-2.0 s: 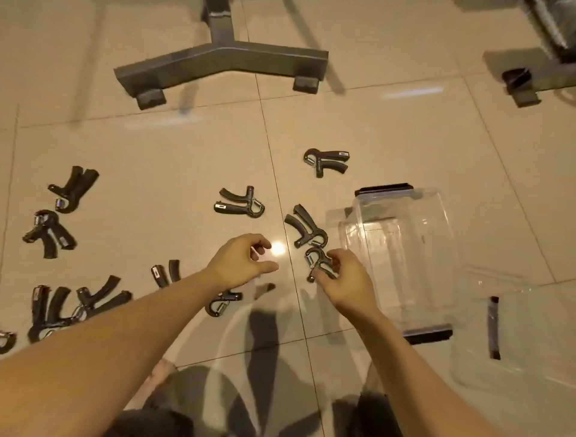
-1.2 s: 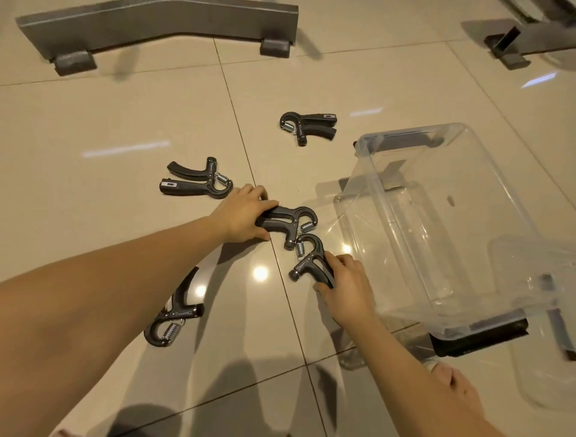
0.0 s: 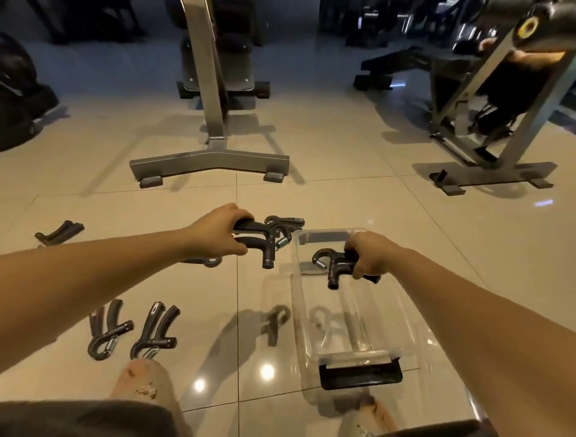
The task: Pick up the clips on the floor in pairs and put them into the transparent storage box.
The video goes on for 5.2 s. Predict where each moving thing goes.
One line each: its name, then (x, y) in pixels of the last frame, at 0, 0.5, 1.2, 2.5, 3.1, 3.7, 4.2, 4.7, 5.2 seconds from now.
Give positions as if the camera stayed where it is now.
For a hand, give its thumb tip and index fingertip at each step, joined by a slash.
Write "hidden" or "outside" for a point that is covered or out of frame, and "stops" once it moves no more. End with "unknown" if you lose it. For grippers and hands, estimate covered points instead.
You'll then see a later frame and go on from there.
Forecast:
black hand grip strengthener: (340, 265) (322, 293) (321, 284) (327, 284) stops
black hand grip strengthener: (263, 238) (281, 254) (287, 246) (299, 221) (327, 290) (326, 305) (331, 306) stops
left hand: (248, 249)/(253, 226) (266, 266)/(273, 246) (273, 259)/(281, 239) (282, 215)/(286, 210) (299, 286)/(295, 245) (303, 283)/(298, 237) (292, 280)/(291, 236) (224, 247)/(222, 215) (206, 261)/(205, 239)
right hand: (352, 276)/(349, 260) (333, 299)/(330, 291) (333, 284)/(328, 275) (297, 244)/(314, 223) (340, 304)/(340, 294) (339, 325)/(335, 307) (330, 289)/(334, 274) (280, 215)/(288, 205) (276, 228)/(283, 217)

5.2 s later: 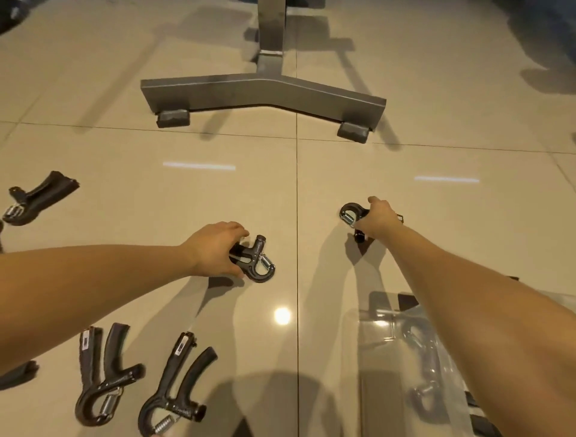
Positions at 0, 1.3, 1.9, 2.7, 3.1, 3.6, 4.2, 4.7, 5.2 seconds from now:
black hand grip strengthener: (360, 221) (466, 265) outside outside outside outside stops
black hand grip strengthener: (251, 259) (322, 297) outside (462, 431) outside outside outside outside (546, 436)
left hand: (248, 279)/(247, 234) (308, 327)/(299, 278) outside outside/(427, 397) outside/(445, 405) outside/(482, 407) outside (538, 401)/(530, 354) outside/(454, 339)
right hand: (356, 227)/(367, 207) (480, 290)/(465, 246) outside outside outside/(456, 432) outside/(547, 436) outside outside/(574, 391) outside/(542, 395)

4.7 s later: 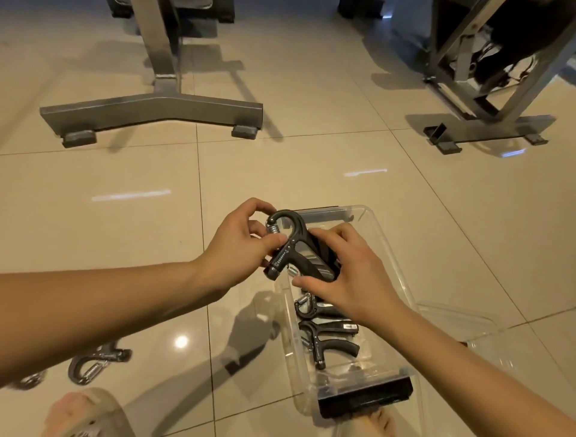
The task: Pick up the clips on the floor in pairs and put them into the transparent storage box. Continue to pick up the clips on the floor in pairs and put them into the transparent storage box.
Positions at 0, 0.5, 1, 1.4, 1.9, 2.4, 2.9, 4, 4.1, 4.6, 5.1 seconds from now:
black hand grip strengthener: (297, 247) (335, 279) (320, 335) (319, 341) (330, 340) stops
black hand grip strengthener: (99, 360) (99, 360) (99, 360) (99, 360) (99, 360) (99, 360) (86, 352) (128, 279) (139, 264) (286, 259) (335, 258)
black hand grip strengthener: (27, 380) (27, 380) (27, 380) (27, 380) (27, 380) (27, 380) (20, 353) (65, 307) (71, 287) (199, 249) (265, 233)
left hand: (284, 236)/(279, 214) (300, 301)/(283, 240) (298, 318)/(285, 241) (297, 320)/(284, 241) (222, 302)/(223, 230) outside outside/(20, 315) (36, 329)/(51, 294) (44, 314)/(56, 274) (176, 274)/(185, 225) (255, 260)/(251, 215)
right hand: (295, 280)/(306, 230) (346, 295)/(341, 261) (336, 342)/(322, 315) (333, 347)/(322, 318) (278, 248)/(284, 207) (61, 283)/(59, 241) (106, 322)/(84, 314) (151, 283)/(148, 258) (167, 268)/(163, 238) (310, 267)/(300, 228) (353, 270)/(352, 243)

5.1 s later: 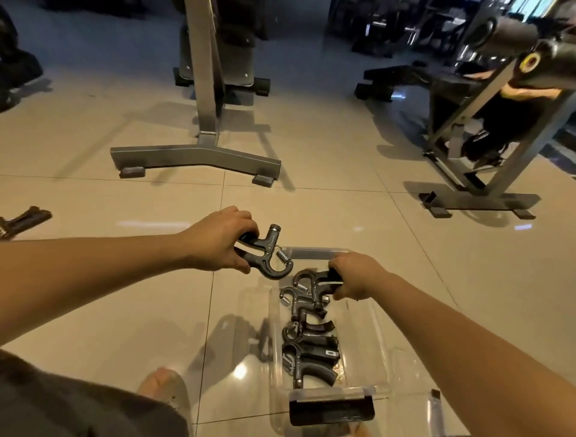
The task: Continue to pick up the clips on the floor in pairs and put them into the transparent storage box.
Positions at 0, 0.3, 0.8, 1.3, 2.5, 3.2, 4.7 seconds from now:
black hand grip strengthener: (317, 284) (304, 298) stops
black hand grip strengthener: (265, 253) (268, 261) (267, 265) (284, 237) (304, 226) (300, 234) (304, 330)
left hand: (255, 271)/(258, 240) (259, 277)/(260, 250) (258, 280)/(259, 255) (277, 255)/(271, 230) (295, 221)/(291, 219) (303, 213)/(301, 212) (282, 321)/(281, 264)
right hand: (332, 296)/(334, 275) (314, 306)/(319, 290) (308, 309)/(310, 289) (310, 242)/(310, 251) (304, 244)/(313, 229) (315, 263)/(319, 230) (318, 343)/(321, 325)

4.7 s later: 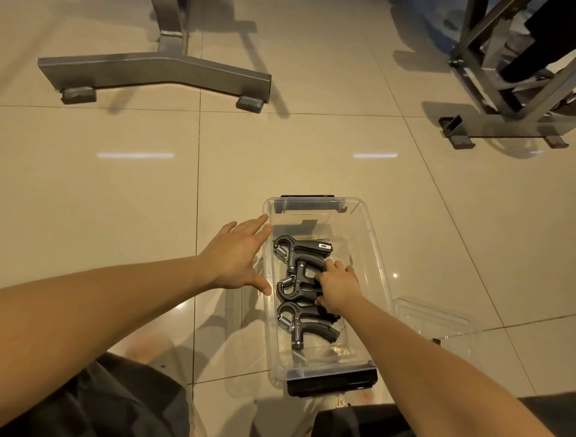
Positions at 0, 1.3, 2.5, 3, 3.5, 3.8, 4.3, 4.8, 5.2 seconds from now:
black hand grip strengthener: (301, 285) hidden hidden hidden (277, 325) (277, 325) hidden hidden hidden
black hand grip strengthener: hidden outside outside outside outside (24, 295) (313, 309) (305, 304) (303, 287)
black hand grip strengthener: hidden outside outside outside hidden hidden (195, 309) (229, 280) (238, 275)
left hand: (275, 292)/(272, 219) outside outside outside unknown
right hand: (317, 298)/(320, 277) outside outside outside outside (138, 316)/(143, 218) (338, 339)/(340, 293) (321, 330)/(323, 295) (313, 304)/(316, 270)

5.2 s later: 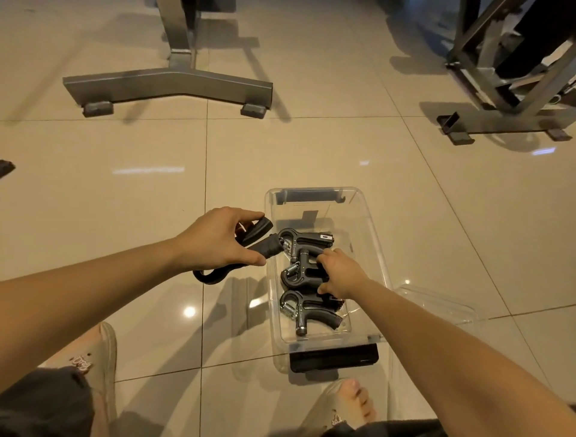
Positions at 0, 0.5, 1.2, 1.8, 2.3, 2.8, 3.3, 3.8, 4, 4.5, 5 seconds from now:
black hand grip strengthener: (241, 251) (248, 248) (279, 197) (284, 181) (297, 198) (301, 237) (299, 241) (302, 245) (302, 245) hidden hidden
left hand: (268, 258)/(266, 212) (273, 257)/(269, 210) (263, 237)/(257, 189) (248, 178)/(247, 171) (261, 186)/(263, 182) (281, 278)/(270, 216) (280, 276)/(271, 216) (266, 267)/(250, 211) (205, 243)/(184, 193) outside outside
right hand: (316, 291)/(318, 259) (315, 270)/(318, 237) (312, 199)/(310, 206) (315, 168)/(331, 151) (318, 208)/(319, 173) (318, 244)/(327, 225) (312, 253)/(314, 232) (301, 215)/(313, 197) (231, 194)/(248, 170) outside outside

